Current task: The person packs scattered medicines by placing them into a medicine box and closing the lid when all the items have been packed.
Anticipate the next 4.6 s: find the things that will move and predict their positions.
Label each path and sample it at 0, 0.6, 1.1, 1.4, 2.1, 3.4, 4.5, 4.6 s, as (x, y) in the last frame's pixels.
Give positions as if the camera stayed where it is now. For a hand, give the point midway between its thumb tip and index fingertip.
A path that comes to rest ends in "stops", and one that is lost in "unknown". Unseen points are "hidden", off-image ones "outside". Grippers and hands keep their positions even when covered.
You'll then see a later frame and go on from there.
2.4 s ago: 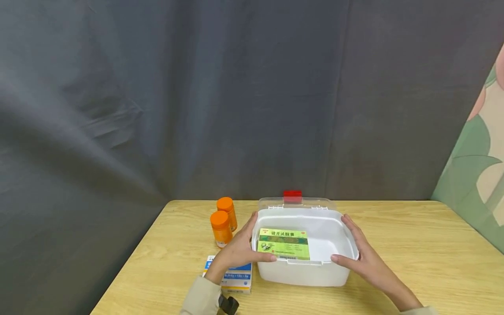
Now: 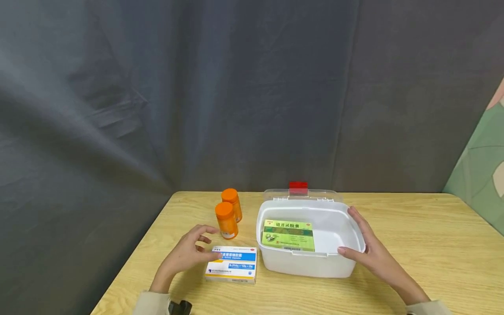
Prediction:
blue and white medicine carton: (232, 264) (232, 264) (232, 264) (232, 264) (233, 263) (221, 245) (252, 225) (257, 225)
left hand: (226, 244) (220, 254) (223, 264) (224, 266) (223, 267) (208, 249) (239, 229) (244, 229)

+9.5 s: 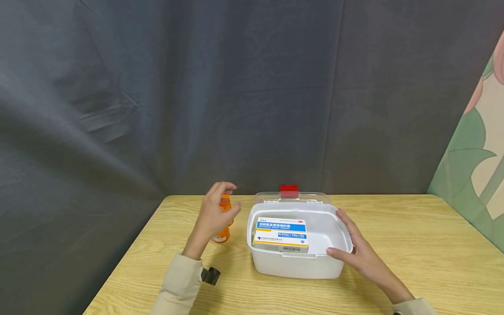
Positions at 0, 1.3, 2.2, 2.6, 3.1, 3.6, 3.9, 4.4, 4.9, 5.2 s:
orange pill bottle: (220, 227) (220, 227) (220, 227) (220, 227) (218, 225) (218, 224) (218, 225) (218, 226) (222, 220) (223, 216)
left hand: (243, 196) (220, 201) (219, 208) (221, 210) (222, 213) (223, 214) (223, 214) (223, 215) (227, 208) (229, 203)

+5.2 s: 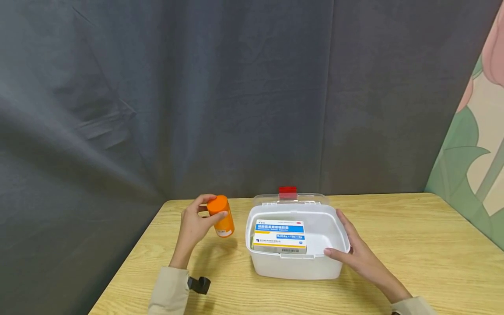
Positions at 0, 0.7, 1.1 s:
orange pill bottle: (221, 218) (232, 203) (244, 199)
left hand: (227, 205) (240, 190) (251, 186)

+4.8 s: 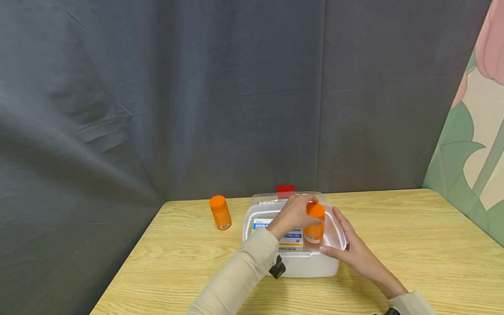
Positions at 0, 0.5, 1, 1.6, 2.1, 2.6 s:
left hand: (326, 212) (326, 216) (326, 217) (325, 216) (316, 204) (296, 187)

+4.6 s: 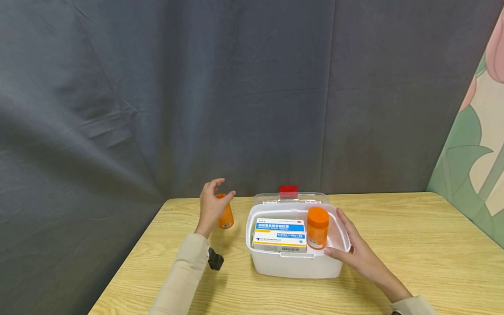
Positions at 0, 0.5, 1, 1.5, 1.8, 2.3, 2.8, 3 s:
orange pill bottle: (224, 212) (224, 212) (223, 212) (223, 211) (223, 212) (226, 199) (239, 191) (244, 189)
left hand: (236, 186) (229, 193) (229, 200) (229, 200) (229, 200) (231, 187) (244, 178) (249, 176)

